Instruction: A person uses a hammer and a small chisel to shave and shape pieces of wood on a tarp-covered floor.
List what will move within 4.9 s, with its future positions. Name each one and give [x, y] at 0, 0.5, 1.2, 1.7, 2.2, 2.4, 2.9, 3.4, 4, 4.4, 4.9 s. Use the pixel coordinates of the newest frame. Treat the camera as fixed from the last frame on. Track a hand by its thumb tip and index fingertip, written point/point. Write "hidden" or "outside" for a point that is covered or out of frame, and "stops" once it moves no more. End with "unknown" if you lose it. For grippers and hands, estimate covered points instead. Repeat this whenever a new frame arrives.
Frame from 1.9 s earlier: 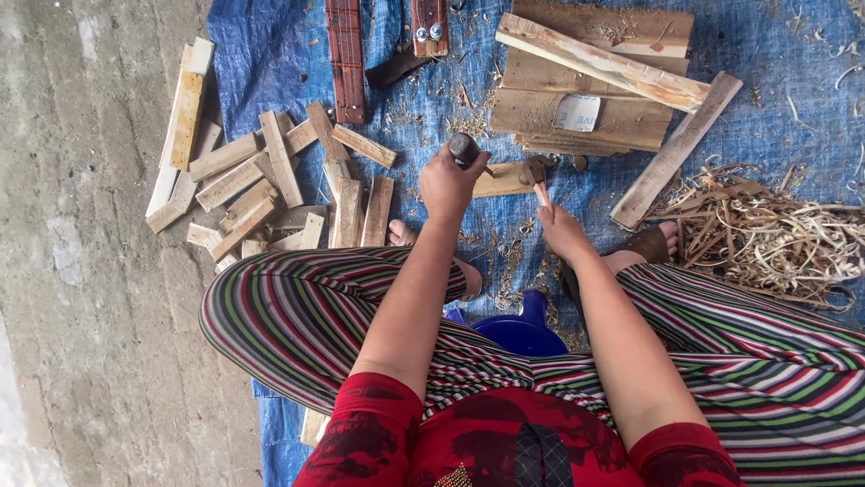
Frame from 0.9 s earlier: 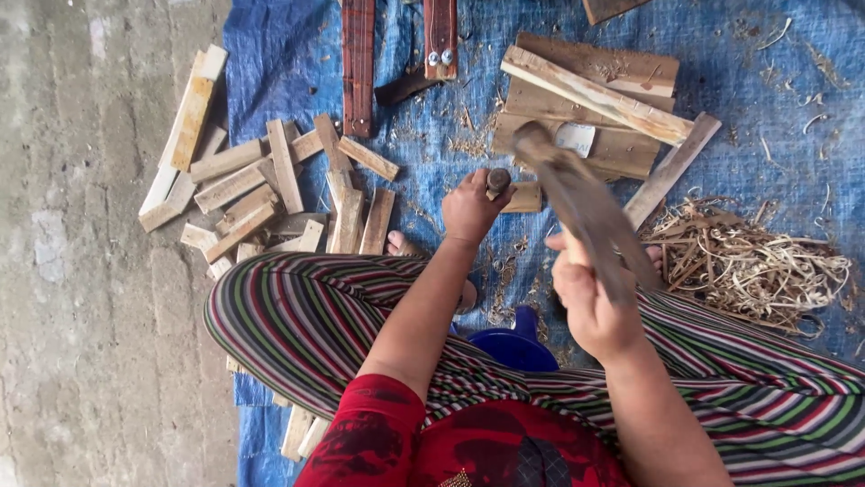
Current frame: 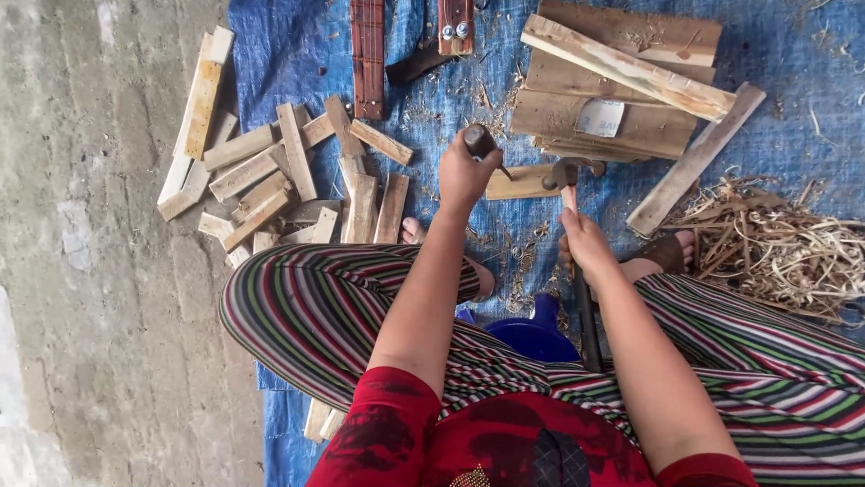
claw hammer: [569, 200] [569, 202] [571, 202] [572, 202] [607, 188] [573, 228] [582, 227] [565, 224] [575, 206] stops
small chisel with dark handle: [482, 146] [517, 154] [515, 158] [515, 165] [522, 173] [524, 174] [527, 176] [528, 177] [493, 152] [496, 151] [513, 158]
left hand: [502, 154]/[478, 138] [532, 167]/[513, 146] [531, 170]/[508, 150] [534, 173]/[506, 157] [540, 179]/[516, 165] [544, 183]/[519, 166] [541, 185]/[519, 168] [542, 191]/[525, 168] [515, 163]/[495, 147] [513, 163]/[498, 140] [524, 172]/[514, 146]
right hand: [566, 208]/[559, 221] [567, 208]/[559, 225] [566, 208]/[560, 224] [567, 208]/[560, 224] [599, 219]/[574, 207] [563, 241]/[560, 232] [569, 248]/[569, 238] [560, 242]/[562, 238] [573, 217]/[563, 228] stops

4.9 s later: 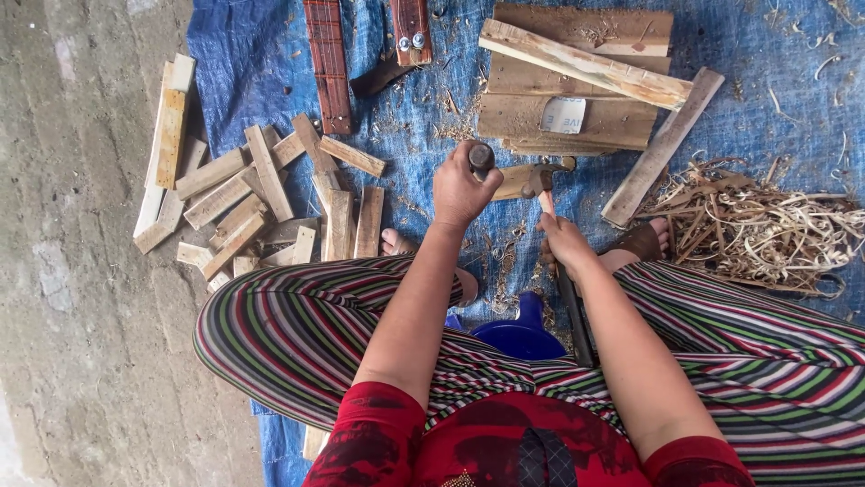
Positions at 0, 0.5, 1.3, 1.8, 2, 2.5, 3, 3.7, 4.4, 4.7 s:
claw hammer: [546, 203] [547, 204] [549, 204] [553, 188] [571, 194] [597, 228] [576, 226] [539, 202] stops
small chisel with dark handle: [481, 161] [481, 161] [477, 163] [485, 172] [488, 172] [501, 171] [503, 167] [464, 159] [471, 159] [478, 160]
left hand: [493, 173]/[482, 149] [495, 172]/[482, 148] [492, 175]/[480, 151] [500, 186]/[489, 164] [502, 185]/[487, 166] [513, 188]/[497, 164] [512, 184]/[502, 158] [482, 175]/[468, 160] [487, 174]/[474, 156] [495, 176]/[480, 153]
right hand: [546, 214]/[539, 228] [546, 214]/[540, 227] [546, 214]/[541, 227] [546, 202]/[541, 212] [569, 227]/[543, 214] [582, 261]/[559, 230] [556, 258]/[543, 241] [540, 214]/[543, 224] stops

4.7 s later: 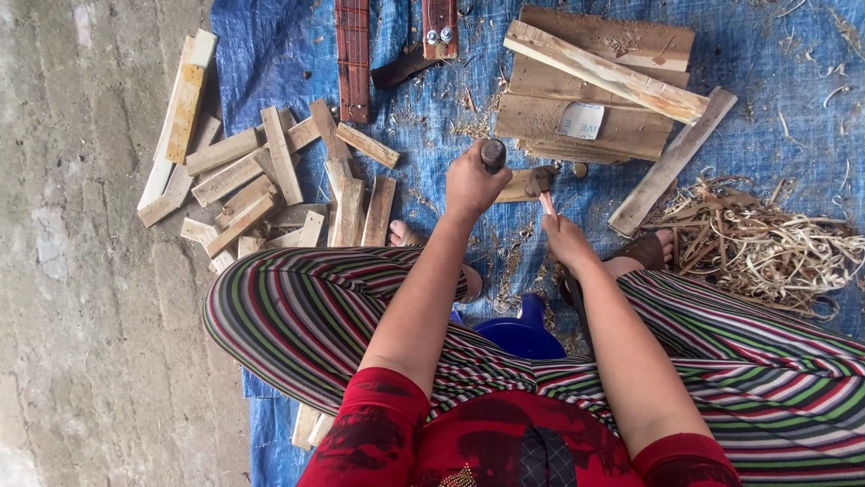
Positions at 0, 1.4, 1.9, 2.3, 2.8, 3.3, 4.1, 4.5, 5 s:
claw hammer: [547, 204] [546, 204] [547, 204] [546, 204] [546, 204] [593, 205] [574, 192] [559, 198] [557, 200]
small chisel with dark handle: [492, 157] [499, 160] [499, 159] [502, 163] [492, 162] [512, 167] [516, 163] [473, 151] [491, 146]
left hand: [508, 174]/[495, 150] [513, 177]/[503, 151] [513, 175]/[503, 151] [515, 179]/[505, 155] [506, 180]/[493, 163] [525, 186]/[509, 162] [523, 183]/[512, 158] [487, 166]/[476, 150] [509, 160]/[489, 153]
right hand: [547, 217]/[545, 228] [546, 217]/[547, 226] [545, 215]/[547, 224] [545, 214]/[546, 226] [544, 218]/[542, 224] [573, 237]/[568, 202] [576, 216]/[548, 220] [560, 205]/[549, 224] [559, 208]/[548, 224]

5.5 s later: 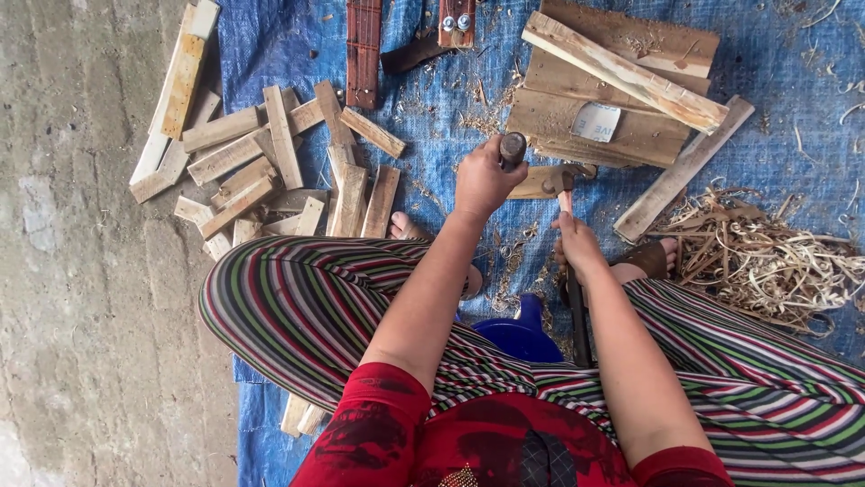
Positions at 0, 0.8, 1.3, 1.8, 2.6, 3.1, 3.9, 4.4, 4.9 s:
claw hammer: [565, 204] [564, 204] [567, 192] [565, 207] [607, 227] [596, 199] [562, 208] stops
small chisel with dark handle: [511, 152] [517, 157] [516, 158] [521, 165] [529, 169] [522, 165] [503, 148] [512, 155] [517, 163]
left hand: [532, 166]/[508, 149] [533, 174]/[513, 150] [532, 176]/[515, 151] [535, 183]/[519, 157] [538, 190]/[524, 162] [533, 186]/[516, 160] [518, 167]/[498, 155] [528, 175]/[506, 158] [534, 182]/[508, 164]
right hand: [566, 211]/[554, 226] [566, 213]/[554, 226] [567, 205]/[556, 220] [565, 228]/[553, 222] [596, 257]/[575, 228] [594, 214]/[579, 223] [567, 215]/[549, 230] stops

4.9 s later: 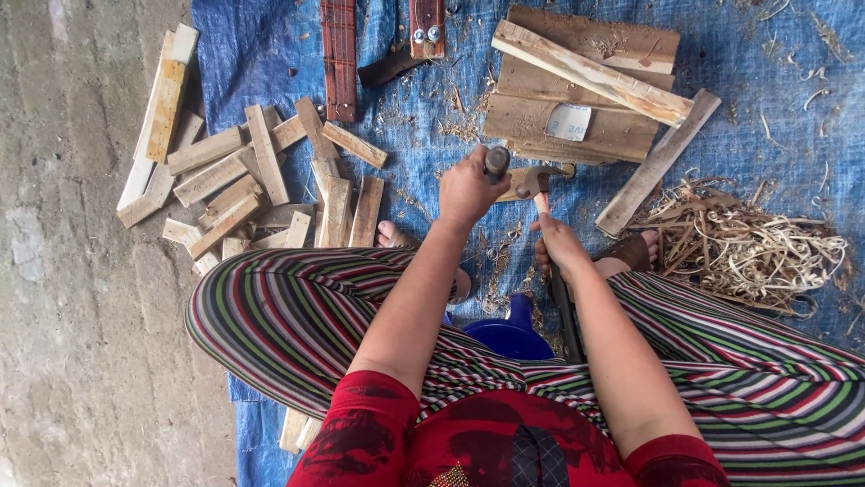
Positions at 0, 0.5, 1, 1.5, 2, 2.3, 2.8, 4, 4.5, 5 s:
claw hammer: [542, 204] [592, 172] [569, 219] [573, 199] [547, 207] [547, 206] [547, 207] [566, 209] [570, 209] [549, 211]
small chisel with dark handle: [496, 164] [507, 174] [511, 179] [508, 175] [452, 159] [462, 153] [485, 160] [512, 177] [514, 175] [497, 167]
left hand: [513, 181]/[487, 166] [521, 189]/[497, 175] [519, 195]/[498, 179] [517, 195]/[496, 175] [467, 170]/[456, 159] [479, 165]/[464, 164] [507, 175]/[483, 162] [520, 191]/[504, 173] [520, 189]/[508, 171] [513, 185]/[497, 167]
right hand: [545, 212]/[533, 227] [587, 201]/[559, 193] [565, 243]/[550, 253] [573, 220]/[547, 226] [550, 215]/[538, 231] [549, 213]/[537, 230] [549, 213]/[538, 229] [566, 231]/[551, 226] [571, 226]/[545, 227] [551, 218]/[538, 235]

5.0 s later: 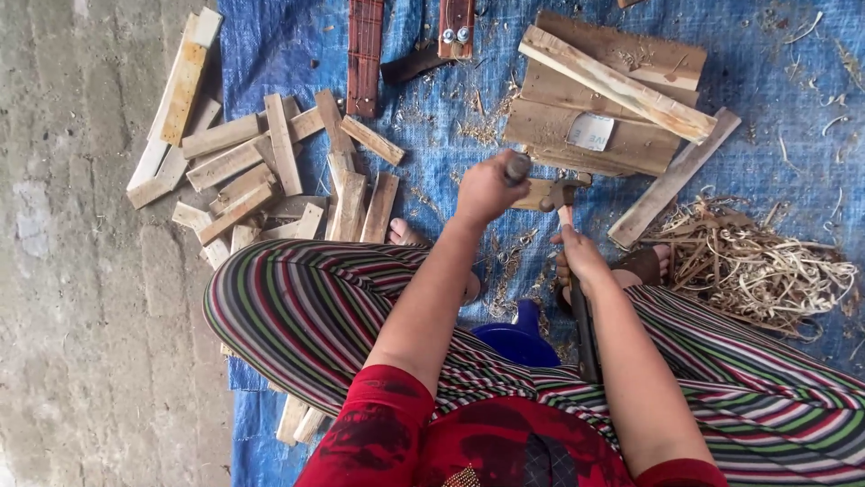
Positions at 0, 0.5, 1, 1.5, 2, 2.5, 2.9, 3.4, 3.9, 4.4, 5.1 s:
claw hammer: [565, 216] [565, 217] [565, 217] [566, 217] [566, 217] [565, 216] [565, 216] [564, 214] [630, 240] [589, 221] [562, 232]
small chisel with dark handle: [516, 169] [479, 153] [496, 159] [507, 161] [514, 167] [518, 168] [520, 169] [523, 171] [539, 179] [546, 183] [531, 174]
short flat wood block: [531, 195] [531, 195] [531, 195] [531, 195] [531, 195] [531, 195] [531, 195] [531, 195] [531, 195] [531, 195] [560, 193]
left hand: [531, 188]/[516, 169] [496, 163]/[480, 156] [514, 173]/[495, 156] [523, 179]/[506, 159] [528, 185]/[513, 161] [532, 185]/[518, 163] [535, 185]/[519, 164] [539, 190]/[521, 170] [543, 196]/[531, 172] [550, 201]/[538, 177] [553, 186]/[527, 168]
right hand: [567, 223]/[552, 240] [568, 224]/[556, 239] [569, 224]/[555, 237] [569, 224]/[558, 237] [568, 223]/[558, 236] [568, 223]/[558, 236] [567, 223]/[557, 236] [565, 222]/[558, 234] [598, 269]/[588, 243] [579, 241]/[563, 241] [561, 238]/[551, 250]

